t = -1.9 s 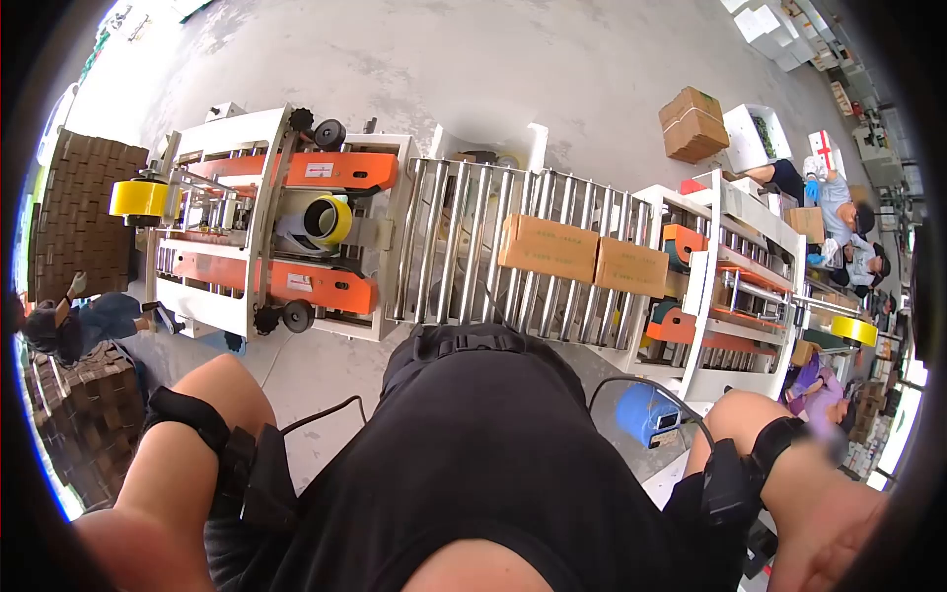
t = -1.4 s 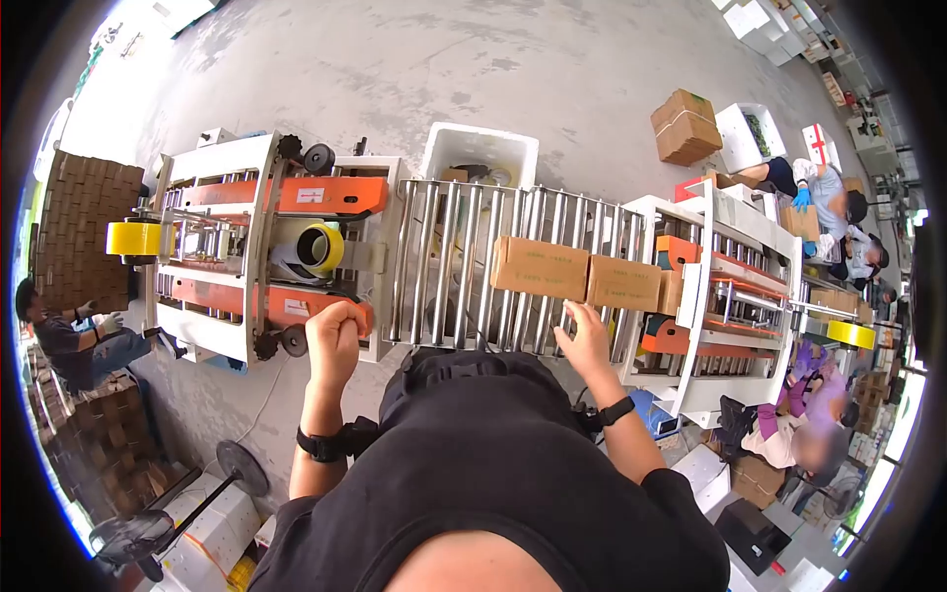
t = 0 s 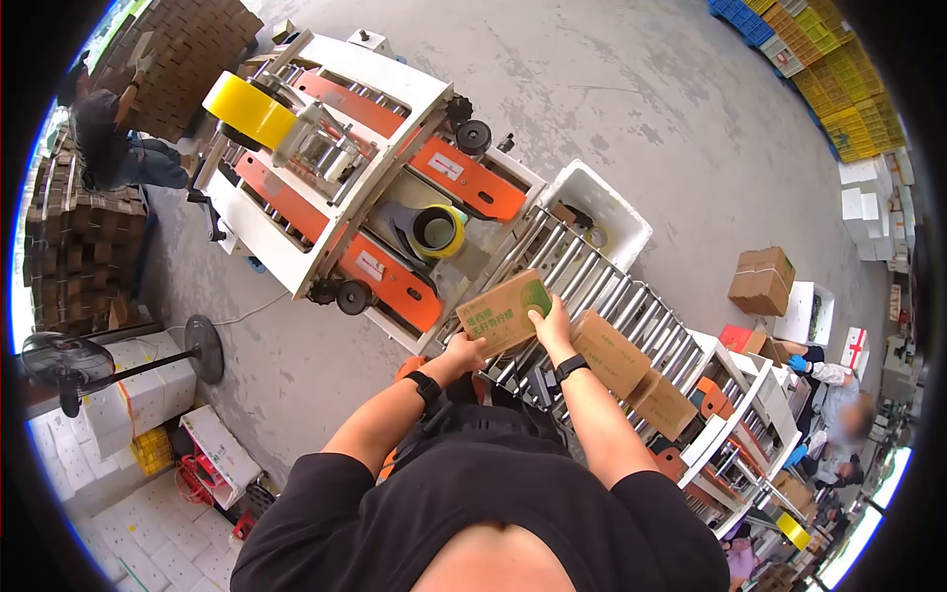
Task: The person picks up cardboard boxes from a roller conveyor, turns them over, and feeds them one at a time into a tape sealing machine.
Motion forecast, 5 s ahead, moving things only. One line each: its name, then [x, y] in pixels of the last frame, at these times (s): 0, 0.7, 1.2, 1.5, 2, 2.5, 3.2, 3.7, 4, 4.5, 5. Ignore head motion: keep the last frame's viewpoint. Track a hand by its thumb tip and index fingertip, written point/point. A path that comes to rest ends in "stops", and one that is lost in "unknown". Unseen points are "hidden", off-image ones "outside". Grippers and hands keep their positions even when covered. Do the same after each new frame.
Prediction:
brown cardboard box with green print: [608, 352] [589, 335] [553, 344] [550, 337] [496, 289] hidden hidden hidden hidden hidden hidden
brown cardboard box with green print: [663, 404] [663, 404] [663, 404] [663, 404] [663, 404] [608, 350] [516, 335] [513, 307] [489, 282] hidden hidden
left hand: [486, 338]/[486, 338] [477, 332]/[476, 326] [465, 362]/[463, 363] [494, 357]/[496, 356] [479, 334]/[480, 321] [468, 332]/[466, 330] [470, 360]/[476, 343] [483, 353]/[487, 336] [481, 342]/[482, 323] [468, 333]/[468, 317] [466, 351]/[465, 338]
right hand: [531, 312]/[551, 299] [560, 351]/[587, 291] [570, 332]/[560, 301] [577, 329]/[602, 312] [522, 295]/[543, 271] [570, 344]/[607, 288] [532, 330]/[538, 291] [543, 318]/[562, 312] [522, 289]/[538, 265] [529, 315]/[537, 295] [625, 407]/[664, 372]

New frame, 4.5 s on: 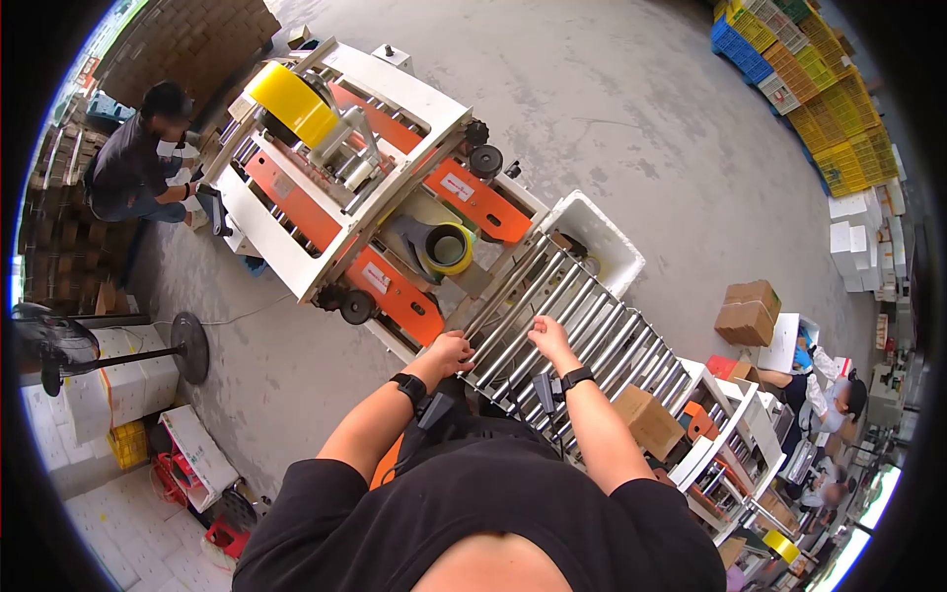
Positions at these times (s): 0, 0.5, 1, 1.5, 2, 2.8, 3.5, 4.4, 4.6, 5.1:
brown cardboard box with green print: [648, 420] [646, 420] [644, 419] [577, 394] [537, 359] [484, 291] hidden hidden hidden hidden
brown cardboard box with green print: hidden hidden [654, 428] [654, 428] [654, 428] [654, 428] [654, 428] [654, 428] [654, 428] [610, 389]
left hand: [469, 349]/[469, 334] [466, 367]/[464, 355] [464, 369]/[466, 357] [472, 374]/[476, 364] [481, 377]/[480, 357] [477, 351]/[476, 339] [441, 372]/[439, 367] [454, 362]/[451, 361] [455, 364]/[456, 364] [461, 364]/[456, 364]
right hand: [528, 335]/[536, 317] [617, 426]/[655, 393] [624, 432]/[659, 393] [541, 414]/[540, 367] [563, 371]/[581, 362] [515, 297]/[529, 272] [567, 425]/[573, 417] [588, 399]/[590, 389] [593, 399]/[590, 391] [608, 426]/[637, 385]

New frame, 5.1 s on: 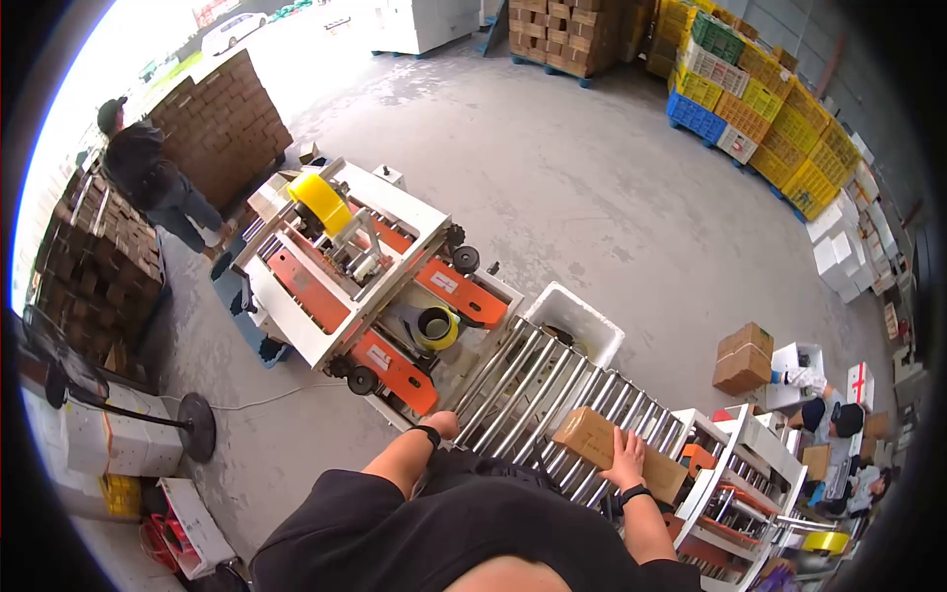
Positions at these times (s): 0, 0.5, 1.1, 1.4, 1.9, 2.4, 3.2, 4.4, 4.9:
brown cardboard box with green print: [596, 441] [516, 433] [501, 400] [470, 366] [469, 358] [469, 360] hidden hidden hidden
brown cardboard box with green print: [661, 475] [661, 475] [661, 475] [661, 475] [661, 475] [661, 475] [661, 475] [700, 489] [703, 493]
left hand: [454, 430]/[450, 432] [448, 440]/[452, 439] [478, 439]/[483, 430] [473, 417]/[472, 406] [475, 412]/[473, 410] [486, 411]/[489, 406] [469, 409]/[471, 405] [447, 426]/[445, 425] [446, 420]/[444, 419]
right hand: [598, 472]/[619, 429] [540, 442]/[536, 401] [531, 405]/[546, 401] [495, 372]/[511, 350] [507, 387]/[519, 364] [483, 363]/[498, 326] [518, 430]/[525, 423] [624, 463]/[648, 448] [626, 460]/[644, 449]

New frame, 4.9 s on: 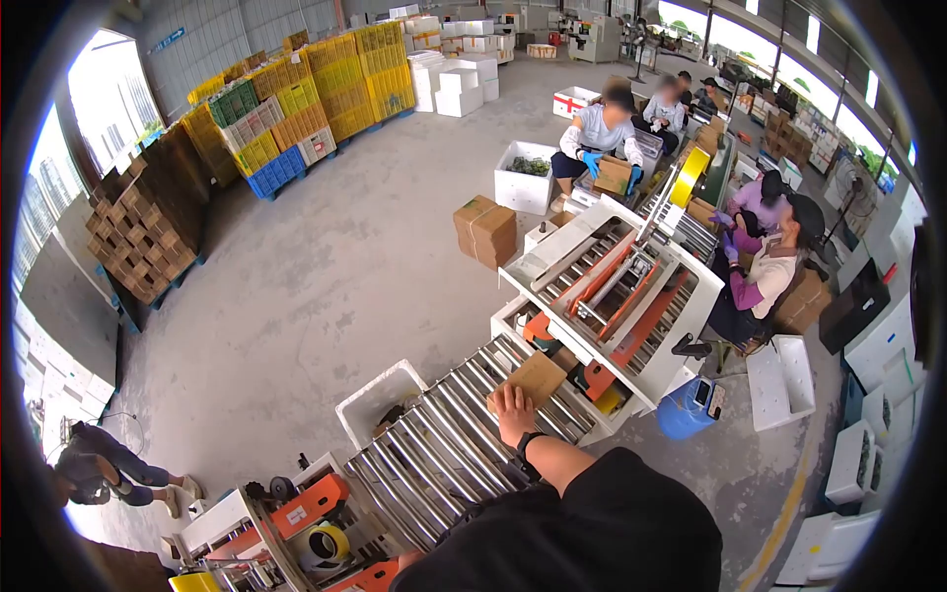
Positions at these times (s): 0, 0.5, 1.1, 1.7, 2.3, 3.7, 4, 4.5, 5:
brown cardboard box with green print: [528, 385] [501, 407] [440, 501] [421, 495] [355, 535] hidden hidden hidden hidden
brown cardboard box with green print: hidden [521, 395] [521, 395] [521, 395] [521, 395] [521, 395] [521, 395] [521, 395] [485, 424]
left hand: [428, 555]/[427, 555] [425, 555]/[424, 554] [420, 549]/[426, 547] [440, 530]/[437, 523] [404, 548]/[402, 544] [428, 554]/[426, 559] [431, 547]/[429, 551] [430, 555]/[429, 556] [434, 563]/[436, 563]
right hand: [503, 414]/[498, 393] [494, 419]/[474, 405] [464, 490]/[429, 482] [451, 472]/[444, 457] [373, 513]/[352, 493] [520, 466]/[522, 457] [526, 467]/[529, 462] [523, 469]/[524, 464] [483, 451]/[480, 441]

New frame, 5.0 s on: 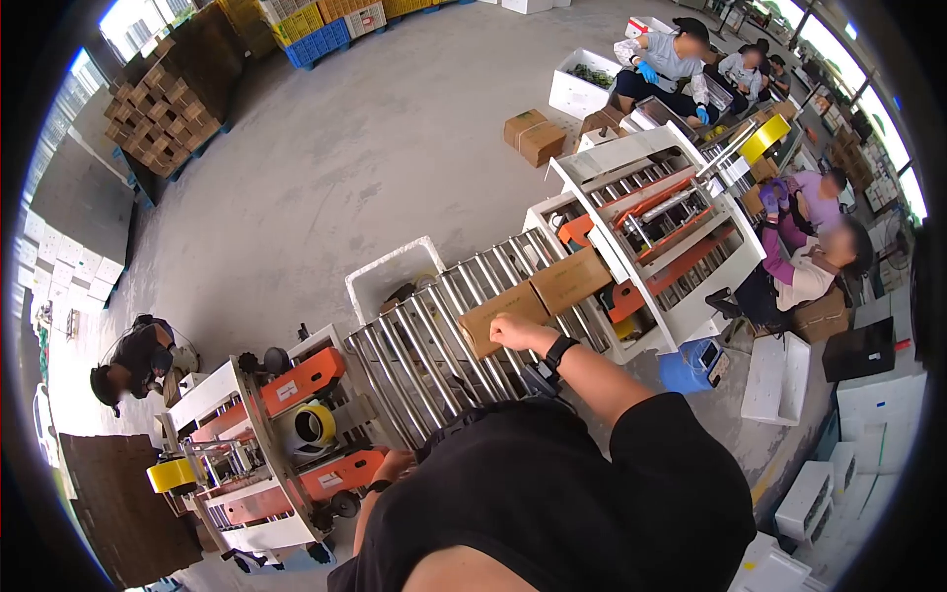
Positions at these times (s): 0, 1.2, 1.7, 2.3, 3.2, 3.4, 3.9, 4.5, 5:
brown cardboard box with green print: [502, 320] [413, 403] [400, 401] [329, 417] hidden hidden hidden hidden hidden
left hand: [416, 460]/[418, 460] [433, 451]/[418, 435] [436, 446]/[407, 423] [406, 457]/[394, 450] [409, 433]/[411, 431] [414, 435]/[417, 436] [404, 443]/[408, 446] stops
right hand: [496, 348]/[494, 337] [446, 392]/[416, 378] [430, 403]/[403, 381] [372, 407]/[349, 397] [527, 370]/[527, 360] [520, 359]/[519, 347] [531, 356]/[531, 346] [522, 359]/[522, 350] [517, 356]/[517, 348]

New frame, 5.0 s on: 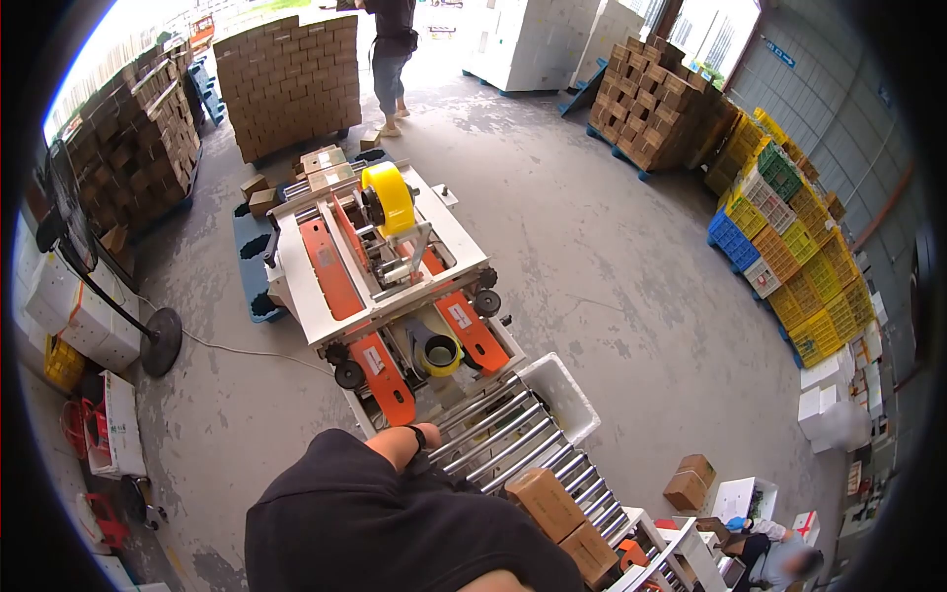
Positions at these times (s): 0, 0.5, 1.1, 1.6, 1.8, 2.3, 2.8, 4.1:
brown cardboard box with green print: [545, 505] [545, 505] [545, 505] [544, 476] [539, 472] [484, 459] [483, 457] hidden
left hand: [435, 445]/[429, 445] [417, 447]/[418, 445] [418, 450]/[419, 448] [414, 453]/[412, 454] [406, 459]/[406, 459] [438, 474]/[448, 462] [458, 482]/[466, 471] [436, 463]/[441, 455]
right hand: [521, 532]/[526, 529] [519, 539]/[525, 538] [541, 533]/[559, 531] [535, 498]/[550, 457] [535, 491]/[540, 449] [519, 472]/[521, 456] [502, 487]/[504, 459] [566, 505]/[591, 490]

